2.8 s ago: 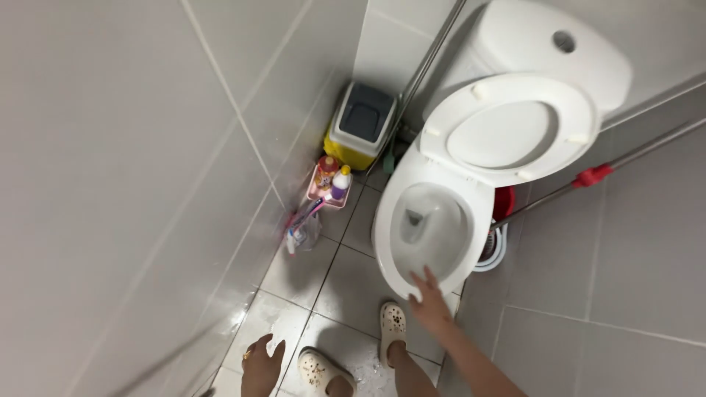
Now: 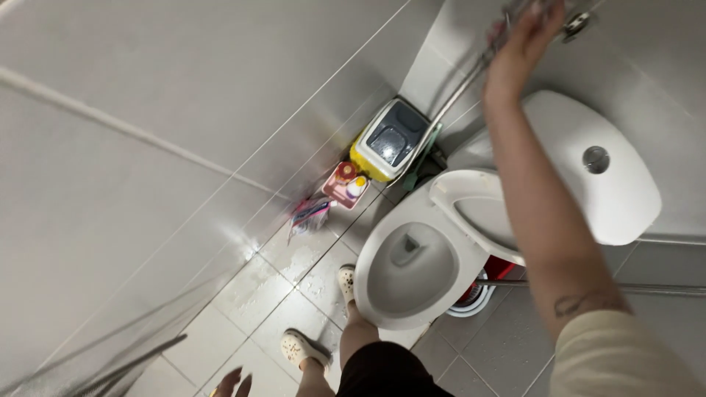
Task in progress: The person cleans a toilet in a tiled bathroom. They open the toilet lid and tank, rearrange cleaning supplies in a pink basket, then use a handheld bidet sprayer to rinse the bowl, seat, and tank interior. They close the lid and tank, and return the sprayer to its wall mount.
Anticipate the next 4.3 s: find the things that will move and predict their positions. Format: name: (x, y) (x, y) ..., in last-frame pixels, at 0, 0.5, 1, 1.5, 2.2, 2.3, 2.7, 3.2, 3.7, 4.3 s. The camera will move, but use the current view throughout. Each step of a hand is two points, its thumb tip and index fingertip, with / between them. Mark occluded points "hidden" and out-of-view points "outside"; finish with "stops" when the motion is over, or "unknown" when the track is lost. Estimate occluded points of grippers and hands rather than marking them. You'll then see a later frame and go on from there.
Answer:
chrome handheld bidet sprayer: (521, 13) (476, 229) (359, 312) (352, 318) (360, 296) (358, 295) (354, 290) (365, 276) (349, 306) (357, 325)
left hand: (251, 370)/(239, 361) (214, 352)/(210, 338) (225, 327)/(226, 310) (355, 270)/(351, 264) (372, 248)/(371, 250) (373, 252)/(373, 250) (372, 258)/(376, 251) (361, 280)/(363, 278) (340, 303)/(344, 302) (349, 334)/(354, 328)
right hand: (531, 17)/(552, 0) (447, 222)/(481, 229) (355, 319)/(361, 311) (346, 332)/(358, 317) (356, 308)/(360, 294) (355, 308)/(360, 294) (349, 304)/(354, 290) (367, 289)/(379, 284) (382, 290)/(377, 286) (368, 291)/(362, 288)

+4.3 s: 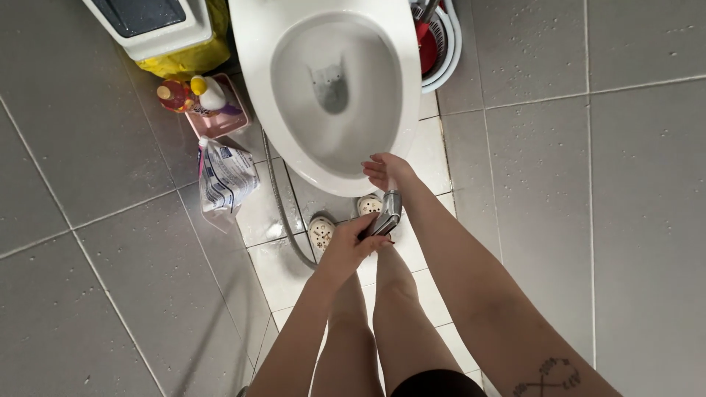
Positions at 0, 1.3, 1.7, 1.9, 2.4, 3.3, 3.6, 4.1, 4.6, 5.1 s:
chrome handheld bidet sprayer: (385, 218) (396, 200) (381, 219) (375, 214) (392, 216) (353, 182) (337, 182) (268, 214) (235, 141) (254, 139)
left hand: (386, 241)/(387, 225) (399, 224)/(389, 195) (390, 239)/(374, 216) (382, 236)/(364, 211) (394, 241)/(382, 209) (356, 198)/(356, 188) (340, 199)/(342, 190) (257, 237)/(273, 220) (260, 241)/(262, 230) (258, 239)/(259, 227)
right hand: (377, 154)/(370, 158) (394, 126)/(389, 107) (366, 157)/(352, 140) (354, 149)/(339, 131) (377, 132)/(368, 121) (372, 200)/(360, 176) (352, 202)/(351, 173) (286, 236)/(268, 200) (236, 155)/(227, 125) (259, 151)/(250, 122)

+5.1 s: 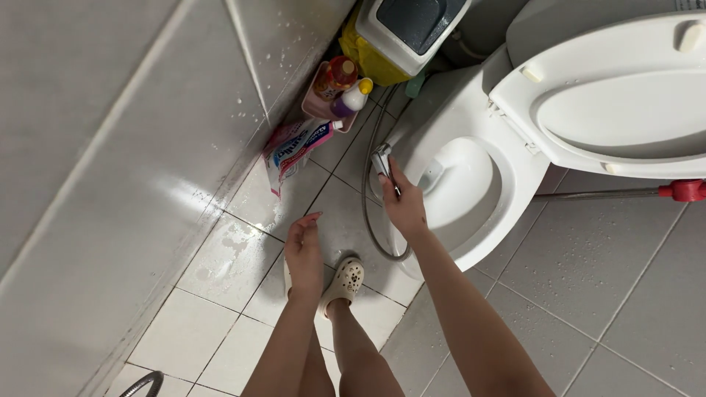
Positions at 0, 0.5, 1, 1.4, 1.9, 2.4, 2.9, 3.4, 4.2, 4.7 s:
chrome handheld bidet sprayer: (385, 169) (385, 142) (393, 126) (397, 124) (392, 138) (369, 171) (380, 158) (393, 141) (407, 131) (507, 210)
left hand: (310, 225)/(318, 217) (314, 223)/(321, 216) (313, 226)/(320, 218) (310, 226)/(316, 218) (317, 223)/(323, 216) (336, 202)/(342, 196) (339, 207)/(345, 202) (337, 209)/(345, 204) (336, 208)/(342, 203) (364, 232)/(371, 225)
right hand: (382, 179)/(392, 158) (382, 157)/(393, 130) (387, 140)/(400, 112) (393, 139)/(407, 113) (388, 148)/(401, 127) (365, 188)/(375, 157) (372, 177)/(385, 143) (384, 159)/(400, 128) (395, 146)/(415, 119) (487, 220)/(495, 202)

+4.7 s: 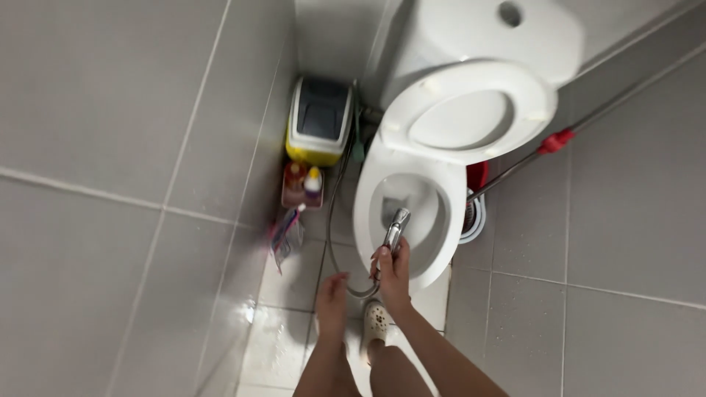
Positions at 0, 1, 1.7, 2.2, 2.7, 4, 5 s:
chrome handheld bidet sprayer: (395, 234) (560, 142) (544, 146) (537, 142) (542, 147) (365, 114) (264, 77)
left hand: (342, 281)/(345, 275) (508, 211)/(508, 197) (501, 208)/(497, 199) (495, 211)/(489, 205) (497, 214)/(488, 210) (372, 170)/(362, 160) (284, 120)/(288, 119)
right hand: (384, 247)/(390, 232) (558, 152)/(557, 136) (539, 154)/(539, 141) (536, 153)/(534, 138) (544, 155)/(532, 142) (372, 138)/(370, 109) (269, 83)/(273, 76)

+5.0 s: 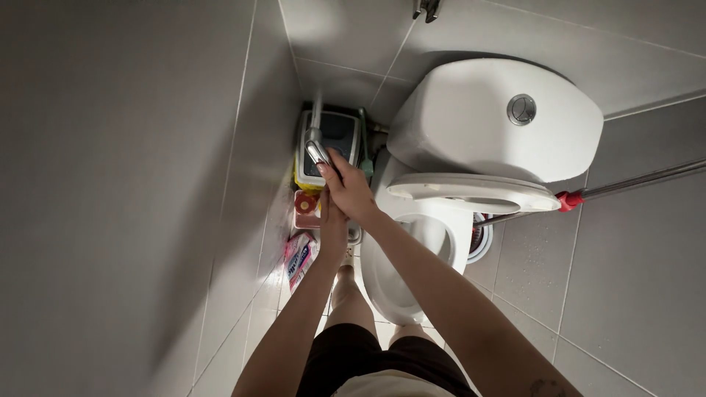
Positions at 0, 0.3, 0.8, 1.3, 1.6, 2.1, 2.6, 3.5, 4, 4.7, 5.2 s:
chrome handheld bidet sprayer: (319, 154) (325, 152) (385, 151) (376, 175) (372, 177) (380, 174) (386, 187) (419, 352) (402, 379) (411, 332) (416, 289)
left hand: (330, 193)/(333, 181) (340, 197)/(340, 181) (387, 193)/(394, 186) (392, 206)/(397, 206) (385, 206)/(393, 209) (383, 206)/(388, 204) (392, 219)/(387, 206) (374, 336)/(378, 321) (377, 354)/(375, 332) (398, 322)/(398, 308) (402, 279)/(397, 266)
right hand: (323, 167)/(327, 150) (328, 165)/(333, 149) (381, 163)/(392, 153) (371, 183)/(379, 174) (368, 185)/(373, 178) (373, 182)/(382, 174) (381, 196)/(389, 186) (411, 363)/(417, 331) (395, 385)/(400, 349) (405, 344)/(413, 313) (410, 298)/(417, 277)

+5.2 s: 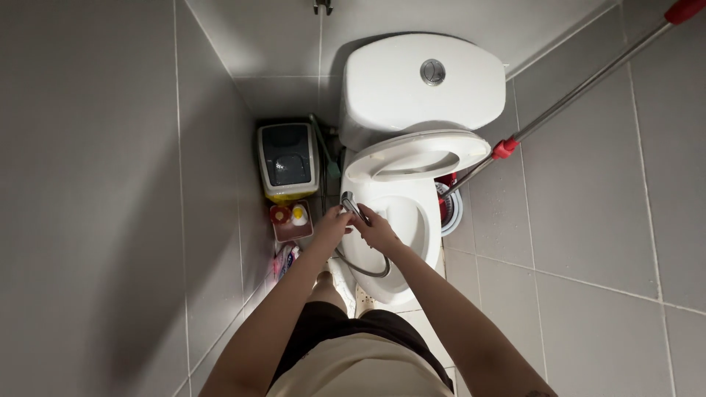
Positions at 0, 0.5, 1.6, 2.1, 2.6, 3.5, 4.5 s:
chrome handheld bidet sprayer: (352, 207) (372, 207) (346, 153) outside outside outside hidden
white toilet seat: (417, 160) (417, 160) (417, 160) (417, 160) (417, 160) (411, 136) (389, 195)
left hand: (350, 212)/(346, 206) (362, 206)/(362, 203) (350, 163)/(342, 174) outside outside (376, 109)/(372, 81) (393, 234)/(377, 218)
right hand: (350, 216)/(358, 203) (368, 214)/(376, 206) (341, 191)/(357, 153) (338, 116)/(341, 96) (351, 137)/(347, 128) (464, 132)/(466, 106) (467, 233)/(461, 233)

